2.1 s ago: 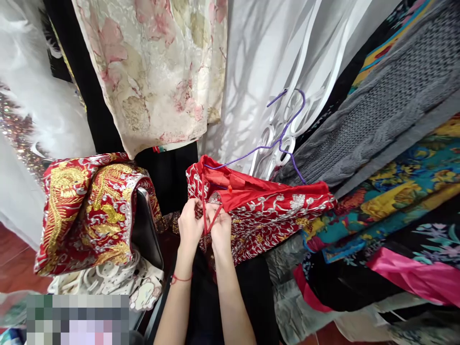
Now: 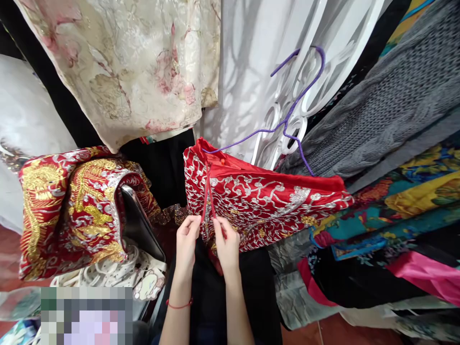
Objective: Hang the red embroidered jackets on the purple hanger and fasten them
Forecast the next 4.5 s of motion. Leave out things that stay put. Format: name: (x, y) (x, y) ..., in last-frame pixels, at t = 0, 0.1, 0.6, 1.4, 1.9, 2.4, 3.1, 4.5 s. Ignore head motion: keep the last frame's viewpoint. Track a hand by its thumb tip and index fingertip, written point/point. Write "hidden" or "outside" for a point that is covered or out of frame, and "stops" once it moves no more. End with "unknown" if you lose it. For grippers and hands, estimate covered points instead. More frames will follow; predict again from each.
red skirt with silver embroidery: (260, 204) (260, 204) (258, 204) (257, 205) (261, 206) (258, 206) (262, 206) (254, 220)
left hand: (202, 216)/(200, 222) (206, 218)/(201, 216) (204, 220)/(200, 219) (208, 230)/(202, 213) (212, 227)/(212, 231) (203, 195)/(204, 204) (196, 162)/(203, 186) (194, 170)/(196, 173)
right hand: (216, 221)/(210, 222) (209, 225)/(202, 226) (213, 216)/(213, 224) (211, 214)/(208, 234) (222, 218)/(222, 201) (226, 215)/(220, 219) (218, 195)/(212, 192) (220, 172)/(216, 176)

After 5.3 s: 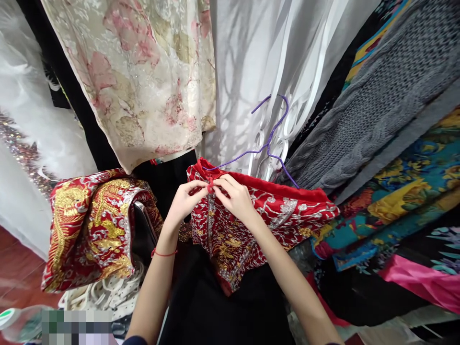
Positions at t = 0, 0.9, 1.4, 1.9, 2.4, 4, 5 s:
red skirt with silver embroidery: (246, 232) (245, 227) (240, 211) (241, 208) (245, 216) (242, 223) (246, 225)
red jacket with gold embroidery: (93, 228) (93, 228) (93, 228) (93, 228) (93, 228) (93, 228) (72, 233)
left hand: (209, 188)/(208, 190) (197, 166)/(197, 163) (207, 161)/(203, 173) (205, 163)/(204, 172) (204, 164)/(199, 177) (197, 172)/(192, 166) (81, 268)/(71, 245)
right hand: (216, 186)/(210, 186) (246, 185)/(243, 182) (288, 180)/(295, 192) (285, 176)/(294, 188) (303, 187)/(307, 196) (316, 183)/(328, 177) (106, 250)/(87, 241)

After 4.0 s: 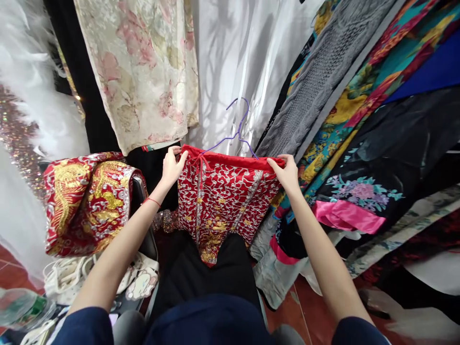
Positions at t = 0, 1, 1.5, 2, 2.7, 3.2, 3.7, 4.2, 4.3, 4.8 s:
red skirt with silver embroidery: (221, 196) (224, 194) (224, 194) (224, 194) (224, 194) (224, 194) (224, 194) (230, 191) (231, 193) (237, 195)
red jacket with gold embroidery: (88, 203) (87, 198) (64, 165) (33, 154) (161, 187) (165, 177) (163, 187) (173, 186) (176, 182) (184, 187)
cream floral dress: (144, 72) (144, 72) (144, 72) (144, 72) (144, 72) (159, 72) (177, 71) (172, 57) stops
left hand: (186, 153)/(181, 150) (95, 218)/(83, 202) (111, 206)/(109, 211) unknown
right hand: (269, 160)/(277, 157) (106, 217)/(86, 212) (88, 176)/(97, 173) (115, 167)/(106, 158) (164, 158)/(164, 155) unknown

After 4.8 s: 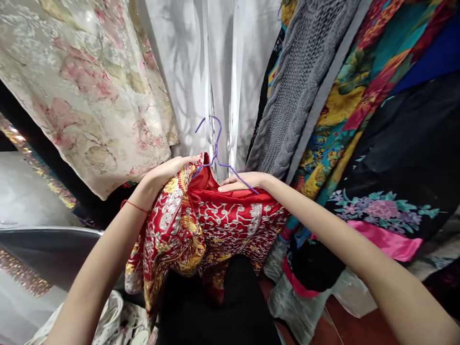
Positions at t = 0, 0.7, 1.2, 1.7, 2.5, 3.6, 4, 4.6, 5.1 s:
red skirt with silver embroidery: (231, 225) (232, 218) (226, 216) (223, 219) (220, 218) (216, 223) stops
red jacket with gold embroidery: (169, 225) (184, 215) (169, 202) (156, 204) (161, 208) (152, 212) (207, 178) (207, 191) (180, 199)
left hand: (199, 160)/(200, 173) (186, 175)/(184, 172) (194, 209)/(174, 209) (180, 189)/(158, 187) (161, 173)/(161, 171) (138, 187)/(144, 183) (152, 193)/(152, 194) (132, 222)/(133, 217) (192, 237)/(194, 232)
right hand: (216, 194)/(220, 199) (247, 175)/(252, 183) (245, 177)/(246, 185) (245, 179)/(244, 186) (241, 187)/(240, 194) (246, 191)/(246, 193) (310, 167)/(306, 164) (303, 195)/(295, 188) (324, 191)/(316, 183)

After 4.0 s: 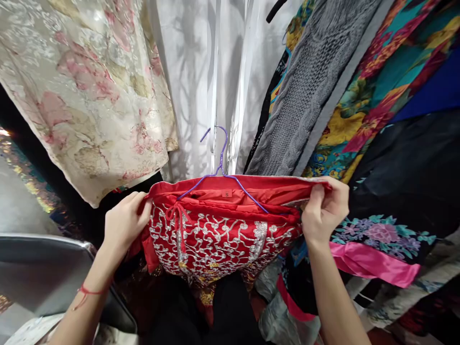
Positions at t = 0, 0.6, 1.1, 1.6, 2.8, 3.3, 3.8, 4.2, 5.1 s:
red skirt with silver embroidery: (219, 238) (219, 238) (219, 238) (260, 239) (254, 250) (209, 257) stops
red jacket with gold embroidery: (208, 190) (207, 203) (179, 211) (187, 219) (200, 220) (199, 223) (197, 223) (201, 223) (232, 236)
left hand: (147, 201)/(148, 202) (123, 233)/(124, 227) (188, 253)/(191, 248) (254, 221)/(251, 211) (273, 204)/(276, 182) (252, 220)/(245, 199) (242, 215)/(245, 195) (246, 282)/(242, 263) (213, 295)/(219, 301)
right hand: (316, 186)/(311, 182) (305, 213)/(297, 204) (332, 213)/(323, 203) (308, 216)/(301, 212) (355, 261)/(345, 264) (300, 276)/(299, 276) (281, 297)/(279, 308) (248, 292)/(245, 296) (306, 207)/(305, 214)

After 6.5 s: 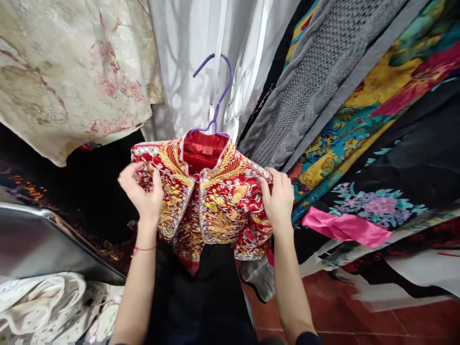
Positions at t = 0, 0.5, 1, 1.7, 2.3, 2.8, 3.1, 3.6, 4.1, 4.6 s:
red jacket with gold embroidery: (208, 199) (208, 191) (193, 191) (217, 193) (207, 199) (206, 200) (209, 196) (209, 191) stops
left hand: (161, 175)/(150, 166) (164, 139)/(158, 150) (172, 158)/(150, 164) (175, 160)/(157, 168) (163, 220)/(168, 220) (188, 241)/(186, 239) (192, 246)/(191, 244) (194, 256)/(191, 246) (197, 256)/(195, 250) (198, 260)/(199, 264)
right hand: (259, 181)/(263, 170) (256, 157)/(258, 160) (241, 156)/(245, 168) (244, 166)/(254, 169) (219, 233)/(214, 238) (202, 242)/(205, 240) (204, 245)/(205, 246) (207, 259)/(210, 261) (205, 264)/(207, 263) (203, 263)/(203, 265)

